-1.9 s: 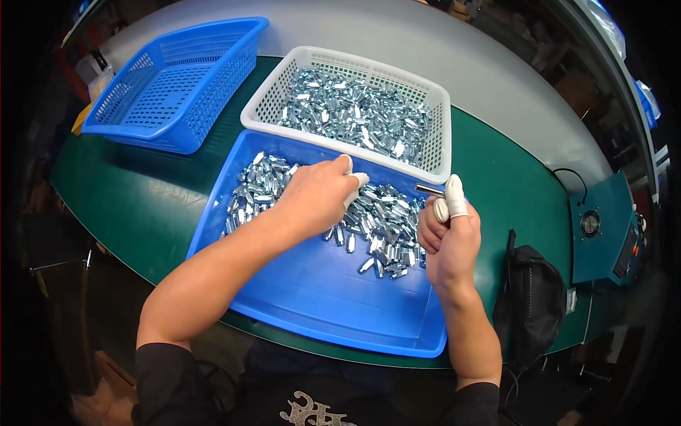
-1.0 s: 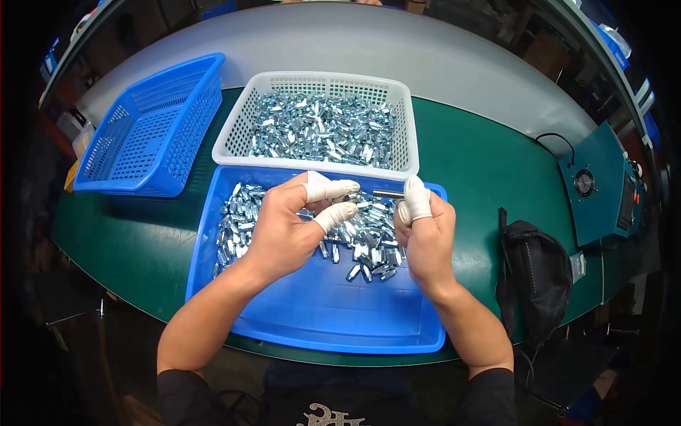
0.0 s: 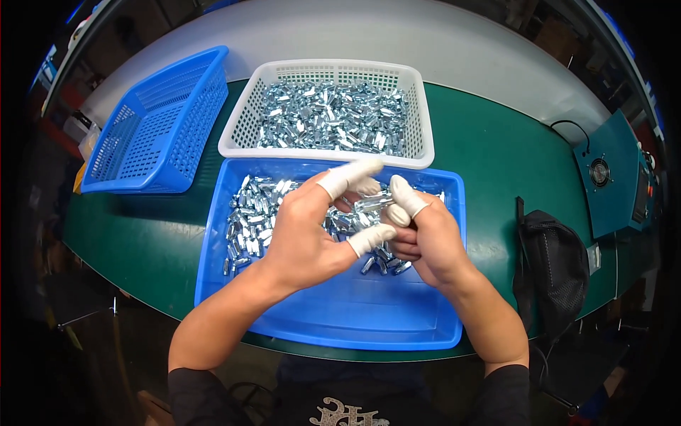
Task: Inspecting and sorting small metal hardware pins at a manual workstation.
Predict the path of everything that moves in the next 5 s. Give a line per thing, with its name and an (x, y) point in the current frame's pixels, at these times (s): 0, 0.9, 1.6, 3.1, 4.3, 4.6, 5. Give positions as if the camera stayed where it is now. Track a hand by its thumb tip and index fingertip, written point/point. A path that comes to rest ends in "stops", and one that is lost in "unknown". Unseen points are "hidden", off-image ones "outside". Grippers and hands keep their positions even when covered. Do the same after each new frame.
steel gauge rod: (383, 200) (400, 184) (396, 188) (403, 185) (388, 197) (375, 209) (386, 201)
small silver hex pin: hidden hidden hidden hidden (356, 200) (358, 216) (369, 222)
left hand: (382, 213)/(381, 186) (322, 143)/(311, 128) (357, 207)/(355, 190) (329, 204)/(319, 191) (369, 214)/(359, 189) (371, 228)/(364, 200) (387, 232)/(373, 212)
right hand: (397, 178)/(408, 225) (416, 166)/(428, 215) (419, 165)/(415, 210) (424, 167)/(421, 210) (406, 179)/(405, 220) (382, 197)/(384, 234) (388, 191)/(386, 233)

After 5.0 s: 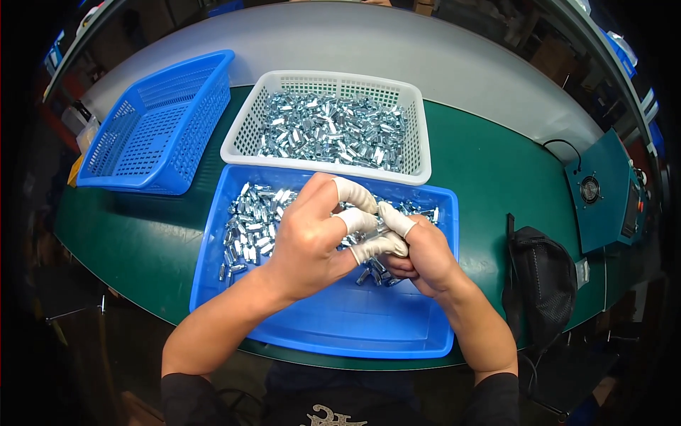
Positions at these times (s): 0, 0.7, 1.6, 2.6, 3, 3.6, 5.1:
steel gauge rod: (384, 214) (401, 203) (391, 208) (406, 195) (411, 201) (396, 200) (382, 213)
small silver hex pin: hidden hidden (364, 209) (342, 166) hidden hidden hidden
left hand: (384, 244)/(372, 224) (316, 145)/(301, 121) (361, 206)/(359, 200) (345, 176)/(342, 156) (533, 419)/(531, 404) (303, 229)/(298, 207) (356, 224)/(359, 206)
right hand: (386, 205)/(382, 245) (417, 185)/(422, 227) (411, 186)/(409, 232) (425, 178)/(428, 230) (432, 181)/(414, 214) (417, 183)/(405, 219) (404, 194)/(401, 238)

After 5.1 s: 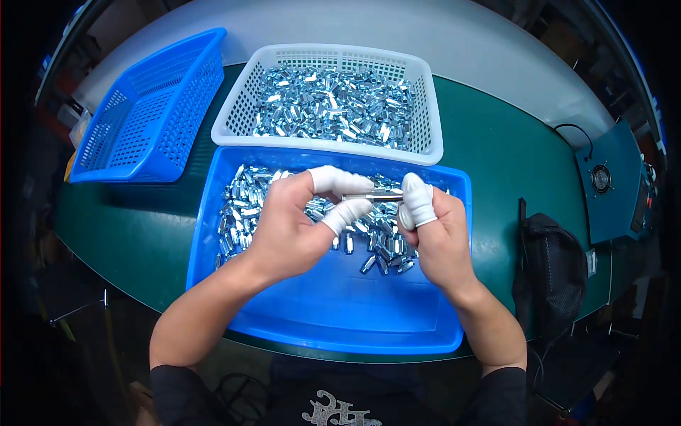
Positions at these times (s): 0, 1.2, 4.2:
steel gauge rod: (390, 197) (407, 184) hidden
left hand: (361, 209)/(364, 189) (310, 162)/(299, 134) (388, 215)/(390, 198)
right hand: (415, 176)/(412, 226) (431, 166)/(420, 206) (397, 181)/(386, 229)

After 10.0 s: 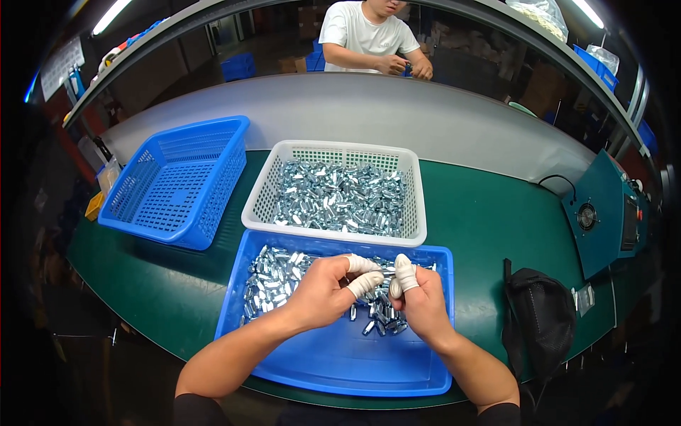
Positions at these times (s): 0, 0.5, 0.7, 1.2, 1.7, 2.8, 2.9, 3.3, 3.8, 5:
steel gauge rod: (389, 275) (387, 258) (378, 259) (389, 267) (394, 266) (406, 255) (406, 256) (394, 267) stops
small silver hex pin: hidden hidden hidden hidden hidden (359, 259) (363, 260) (372, 268) (368, 269) (375, 274)
left hand: (376, 277)/(378, 276) (337, 247)/(333, 225) (349, 298)/(342, 282) (353, 302)/(348, 286) (349, 299)/(352, 287) (357, 269)/(354, 262) (363, 267)/(359, 257) (364, 273)/(376, 257) (368, 277)/(379, 261) (375, 277)/(378, 261)
right hand: (402, 259)/(396, 294) (404, 245)/(395, 279) (396, 252)/(388, 276) (405, 252)/(397, 284) (411, 251)/(403, 282) (425, 243)/(414, 274) (427, 241)/(415, 272) (411, 252)/(403, 284) (410, 253)/(403, 283) (411, 254)/(406, 290)

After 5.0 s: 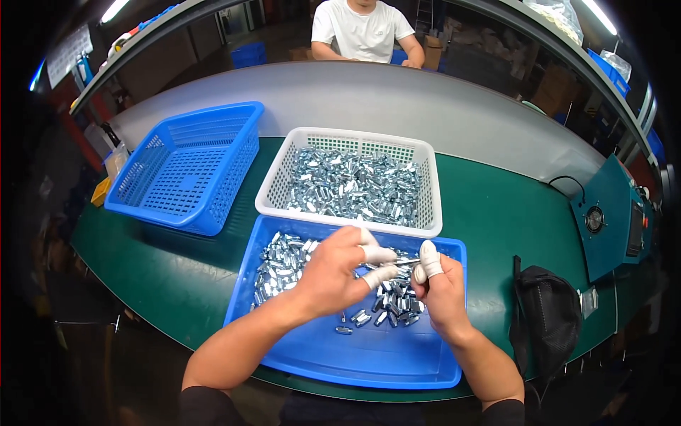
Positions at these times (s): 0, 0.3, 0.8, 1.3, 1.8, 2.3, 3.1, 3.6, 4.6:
small silver hex pin: hidden hidden hidden (384, 260) (381, 262) (386, 260) (385, 260) (381, 262) (363, 233)
left hand: (387, 267)/(391, 252) (352, 224)/(348, 209) (372, 300)/(370, 288) (385, 271)/(373, 260) (387, 272)/(384, 254) (387, 267)/(387, 256) (389, 265)/(386, 255) (386, 269)/(384, 262) (365, 246)/(366, 228)
right hand: (424, 245)/(418, 281) (429, 241)/(420, 274) (427, 246)/(419, 278) (430, 240)/(422, 274) (420, 248)/(412, 278) (428, 249)/(416, 277) (427, 252)/(413, 282) (421, 250)/(398, 266) (429, 241)/(402, 252)

